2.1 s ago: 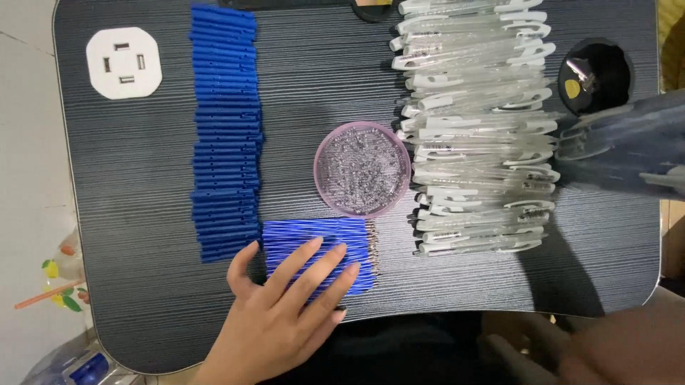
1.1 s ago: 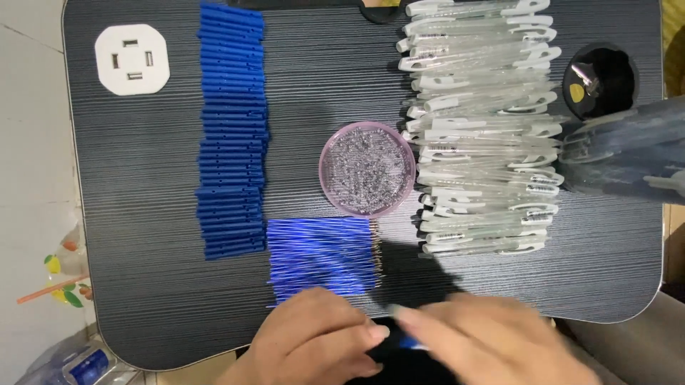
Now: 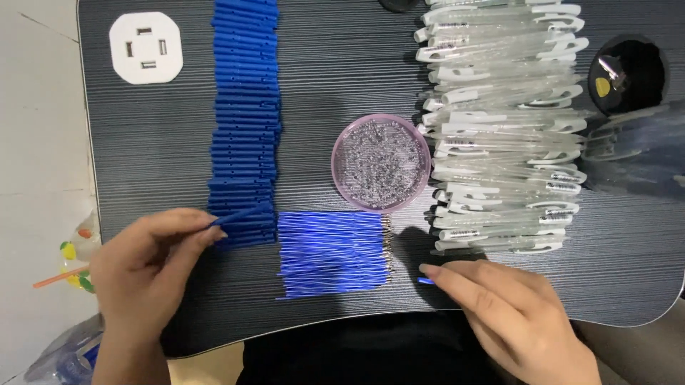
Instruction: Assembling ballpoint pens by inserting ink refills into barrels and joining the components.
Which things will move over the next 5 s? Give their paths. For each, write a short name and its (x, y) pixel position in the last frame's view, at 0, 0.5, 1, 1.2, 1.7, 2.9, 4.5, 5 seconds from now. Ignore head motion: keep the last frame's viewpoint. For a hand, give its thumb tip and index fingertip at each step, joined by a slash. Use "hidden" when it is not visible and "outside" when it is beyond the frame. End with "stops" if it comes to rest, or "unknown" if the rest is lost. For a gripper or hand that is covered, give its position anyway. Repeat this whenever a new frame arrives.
blue plastic pen plunger: (240, 215) (236, 182) (250, 93) (245, 88) hidden hidden hidden hidden
blue ink refill: (427, 281) (423, 282) (420, 280) (421, 281) (370, 296) (329, 267) hidden hidden
left hand: (211, 229)/(202, 221) (202, 180)/(195, 177) (220, 88)/(215, 85) (214, 89)/(210, 76) (368, 312)/(357, 289) (281, 267)/(267, 266) (300, 307)/(279, 290) (332, 301)/(312, 295)
right hand: (460, 293)/(436, 269) (452, 294)/(426, 269) (449, 294)/(425, 267) (451, 294)/(426, 269) (411, 314)/(376, 286) (506, 244)/(429, 193) unknown

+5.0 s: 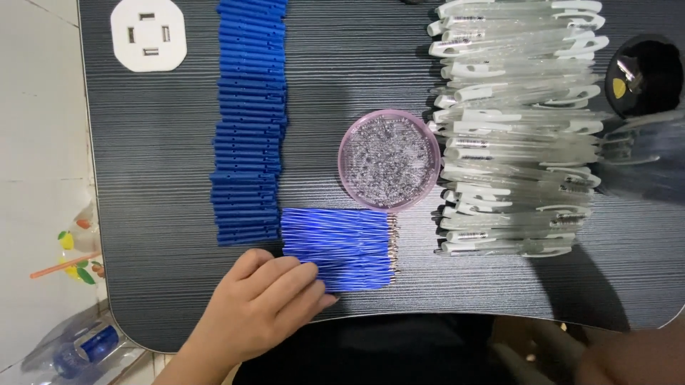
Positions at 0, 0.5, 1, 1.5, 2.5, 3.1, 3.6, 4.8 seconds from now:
clear pen barrel with white clip: hidden hidden (498, 291) (453, 311) (548, 247) (491, 261) (464, 273) (590, 211)
blue plastic pen plunger: hidden hidden (415, 316) (372, 313) (244, 175) (244, 175) hidden hidden
blue ink refill: hidden hidden (507, 288) (464, 310) (498, 249) (436, 264) (396, 276) hidden
left hand: (336, 297)/(316, 291) (358, 315)/(343, 305) (388, 363)/(398, 334) (346, 321)/(351, 307) (210, 175)/(204, 171) (294, 250)/(295, 232) (335, 282)/(333, 278) (319, 273)/(322, 270)

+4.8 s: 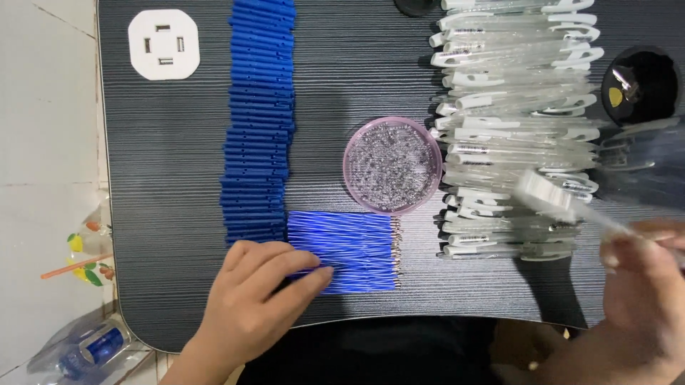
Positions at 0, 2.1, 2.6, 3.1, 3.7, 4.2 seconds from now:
clear pen barrel with white clip: hidden (501, 309) (424, 316) (544, 238) (545, 232) (496, 262)
blue plastic pen plunger: hidden (410, 326) (347, 280) (277, 244) (257, 185) (254, 185)
blue ink refill: hidden (494, 311) (413, 312) (459, 235) (449, 217) (403, 257)
left hand: (325, 276)/(327, 272) (374, 351)/(382, 324) (323, 273)/(335, 271) (256, 253)/(253, 239) (227, 191)/(224, 180) (332, 265)/(335, 252)
right hand: (645, 247)/(650, 237) (547, 334)/(540, 341) (479, 333)/(440, 321) (602, 232)/(572, 239) (599, 237)/(567, 235) (546, 262)/(515, 263)

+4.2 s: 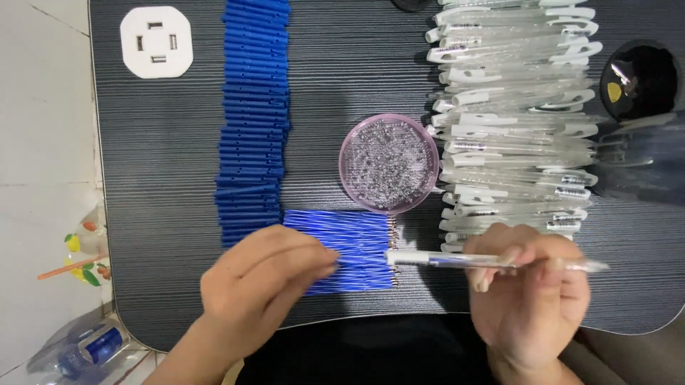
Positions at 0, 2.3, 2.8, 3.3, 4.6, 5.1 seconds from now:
clear pen barrel with white clip: hidden hidden (467, 310) (413, 322) (541, 233) (500, 256)
blue plastic pen plunger: hidden hidden (368, 336) (324, 325) (251, 193) (249, 192)
blue ink refill: hidden hidden (465, 309) (409, 322) (452, 232) (361, 257)
left hand: (329, 266)/(331, 253) (312, 282)/(304, 275) (352, 346)/(347, 328) (309, 334)/(304, 330) (222, 200)/(218, 194) (284, 267)/(281, 250)

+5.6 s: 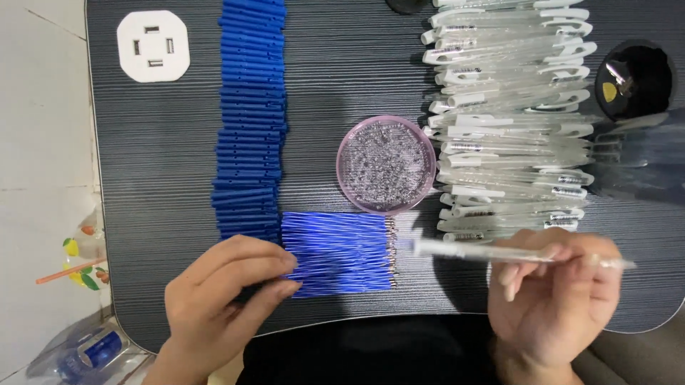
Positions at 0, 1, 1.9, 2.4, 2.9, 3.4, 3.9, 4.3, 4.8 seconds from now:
clear pen barrel with white clip: (521, 255) (509, 232) (525, 131) (525, 131) (525, 131) (525, 131) hidden hidden hidden
clear pen barrel with white clip: hidden hidden hidden hidden (665, 298) (486, 278) (564, 285) (551, 240) (541, 239)
blue plastic pen plunger: hidden hidden hidden hidden (615, 283) (399, 307) (326, 254) (248, 214) (251, 155)
blue ink refill: hidden hidden hidden hidden hidden (475, 275) (461, 269) (488, 244) (479, 246)
left hand: (300, 277)/(293, 269) (292, 262)/(303, 259) (293, 277)/(297, 259) (291, 278)/(298, 263) (331, 300)/(337, 275) (398, 321)/(391, 311) (285, 245)/(292, 251) (224, 226)/(216, 216) (218, 163)/(216, 155)
right hand: (577, 259)/(548, 261) (532, 257)/(526, 241) unknown

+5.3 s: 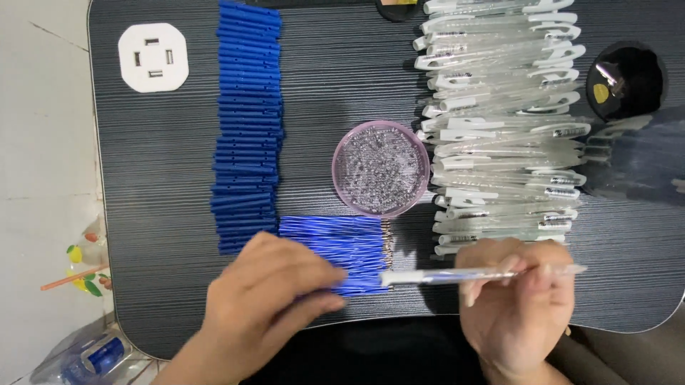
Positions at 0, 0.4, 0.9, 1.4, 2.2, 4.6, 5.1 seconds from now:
clear pen barrel with white clip: (482, 275) (518, 250) (601, 182) (493, 61) stops
blue ink refill: (401, 277) (326, 254) hidden hidden hidden hidden hidden
left hand: (334, 288)/(330, 265) (273, 259)/(268, 259) (302, 279)/(298, 264) (289, 293)/(289, 282) (307, 291)/(308, 279) (295, 286)/(297, 283) (342, 324)/(341, 314)
right hand: (537, 267)/(511, 270) (555, 272)/(536, 256) (630, 196)/(621, 178) (513, 68)/(503, 58) (425, 253)/(409, 221) unknown

